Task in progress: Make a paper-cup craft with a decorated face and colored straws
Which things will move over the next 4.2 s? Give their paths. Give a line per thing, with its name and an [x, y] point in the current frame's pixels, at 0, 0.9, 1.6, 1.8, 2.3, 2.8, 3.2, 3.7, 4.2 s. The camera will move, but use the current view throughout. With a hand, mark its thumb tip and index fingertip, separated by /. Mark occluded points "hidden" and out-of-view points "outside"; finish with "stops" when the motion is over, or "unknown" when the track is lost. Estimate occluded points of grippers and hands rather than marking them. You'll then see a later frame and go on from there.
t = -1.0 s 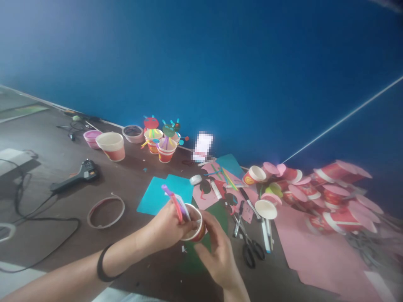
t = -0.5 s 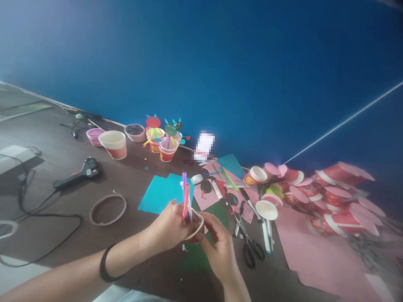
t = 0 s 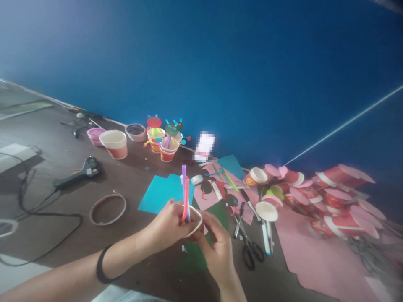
red paper cup with white rim: [194, 225] [192, 227] [188, 223] [189, 224] [194, 223] [194, 220] [191, 223] [192, 212] [195, 203]
bunch of red, purple and white straws: [186, 197] [187, 200] [182, 193] [179, 191] [166, 190] [165, 217] [163, 215] [170, 216] [149, 215]
left hand: [197, 223]/[200, 232] [196, 226]/[197, 234] [198, 222]/[196, 228] [200, 219]/[194, 227] [199, 215]/[194, 225] [197, 216]/[196, 218] [195, 218]/[199, 219] [194, 214]/[195, 221] [190, 206]/[192, 207]
right hand: [198, 231]/[195, 216] [195, 233]/[192, 216] [192, 232]/[190, 211] [192, 230]/[191, 210] [195, 229]/[196, 214] [194, 230]/[201, 214] [198, 222]/[197, 222] [200, 220]/[200, 216] [202, 215]/[203, 208]

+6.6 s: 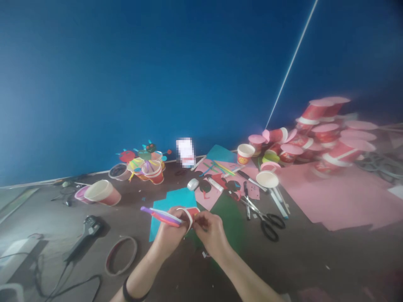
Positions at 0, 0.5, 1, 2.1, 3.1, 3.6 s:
bunch of red, purple and white straws: [165, 217] [164, 228] [164, 225] [149, 220] [144, 229] hidden
right hand: [196, 224]/[194, 223] [194, 225]/[193, 222] [194, 226]/[192, 222] [195, 226]/[189, 226] [193, 229]/[188, 228] [194, 230]/[189, 231]

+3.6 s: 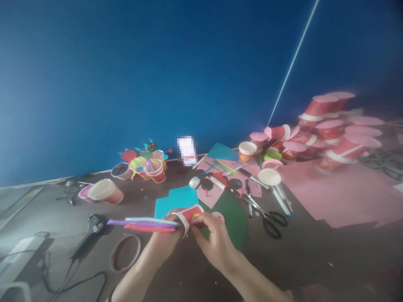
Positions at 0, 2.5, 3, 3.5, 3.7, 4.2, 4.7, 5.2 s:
red paper cup with white rim: [190, 218] [191, 224] [192, 228] [188, 228] [188, 228] [193, 224] [188, 234] [192, 235]
bunch of red, purple and white straws: hidden [167, 207] [179, 204] [171, 217] [172, 218] [179, 209] [186, 225] [210, 209]
right hand: [197, 228]/[192, 229] [202, 218]/[205, 218] [205, 223]/[206, 229] [204, 222]/[205, 228] [207, 223]/[205, 226] [210, 220]/[210, 225] [193, 236]/[186, 223] [203, 222]/[205, 219]

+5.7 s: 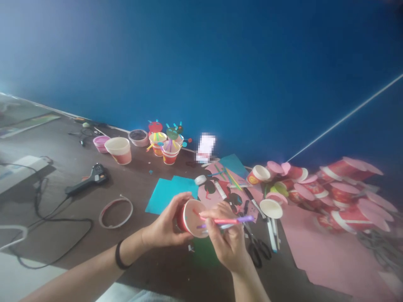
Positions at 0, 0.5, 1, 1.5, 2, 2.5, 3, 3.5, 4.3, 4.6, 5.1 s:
red paper cup with white rim: [193, 218] [189, 216] [188, 216] [187, 215] [187, 214] [189, 224] [194, 218] [191, 215] [187, 220] [189, 221] [190, 229]
bunch of red, purple and white straws: [225, 221] [221, 224] [220, 227] [219, 229] [217, 220] [214, 225] [222, 212] [216, 208] [201, 228] [201, 227] [204, 243]
left hand: [192, 238]/[189, 196] [190, 237]/[185, 196] [189, 237]/[184, 194] [189, 237]/[183, 194] [187, 237]/[182, 194] [194, 248]/[191, 201] [187, 203]/[192, 207] [180, 198]/[183, 201] [170, 197]/[175, 199] [175, 202]/[180, 199] [173, 211]/[178, 210]
right hand: [209, 221]/[202, 218] [202, 223]/[197, 220] [200, 222]/[197, 219] [199, 222]/[198, 227] [196, 219]/[195, 221] [195, 222]/[188, 216] [198, 216]/[194, 210] [210, 215]/[209, 214] [200, 227]/[194, 229] [197, 226]/[193, 232] [198, 237]/[188, 246]

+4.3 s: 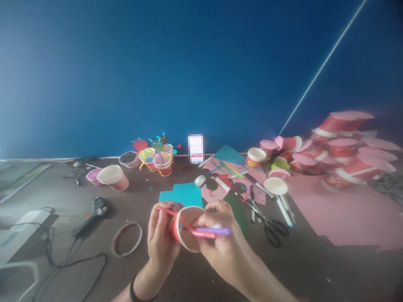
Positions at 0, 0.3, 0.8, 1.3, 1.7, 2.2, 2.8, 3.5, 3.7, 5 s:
red paper cup with white rim: [186, 228] [189, 228] [189, 237] [191, 239] [184, 231] [180, 233] [182, 234] [187, 229] [187, 226] [199, 223]
bunch of red, purple and white straws: [203, 232] [202, 231] [206, 246] [205, 246] [190, 235] [196, 244] [199, 243] [198, 222] [198, 219] [204, 205]
left hand: [164, 211]/[171, 211] [171, 215]/[177, 209] [167, 225]/[172, 222] [165, 228]/[170, 224] [156, 215]/[161, 213] [157, 214]/[161, 214] [156, 216]/[161, 215] [168, 213]/[174, 209] [172, 211]/[175, 207] [187, 215]/[187, 218]
right hand: [202, 231]/[195, 235] [198, 230]/[195, 238] [200, 242]/[189, 255] [193, 244]/[184, 249] [205, 247]/[198, 221] [194, 243]/[187, 246] [200, 247]/[194, 244] [199, 224]/[195, 227] [200, 221]/[196, 226] [203, 202]/[205, 207]

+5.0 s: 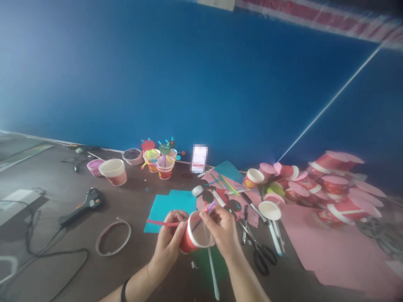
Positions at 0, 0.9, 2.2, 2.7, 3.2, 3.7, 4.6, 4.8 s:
red paper cup with white rim: [195, 232] [188, 227] [191, 225] [192, 231] [192, 239] [193, 241] [192, 235] [194, 234]
bunch of red, purple and white straws: [203, 216] [191, 210] [194, 208] [194, 208] [192, 214] [193, 209] [188, 220] [190, 218]
left hand: [184, 222]/[184, 225] [173, 211]/[176, 215] [192, 231]/[194, 207] [182, 242]/[185, 204] [179, 256]/[187, 225] [178, 243]/[189, 226] [193, 223]/[198, 223] [196, 224]/[199, 228]
right hand: [202, 212]/[203, 218] [199, 233]/[201, 236] [204, 225]/[205, 231] [206, 223]/[208, 231] [206, 224]/[208, 232] [207, 225]/[209, 233] [206, 232]/[204, 237] [210, 232]/[205, 238]

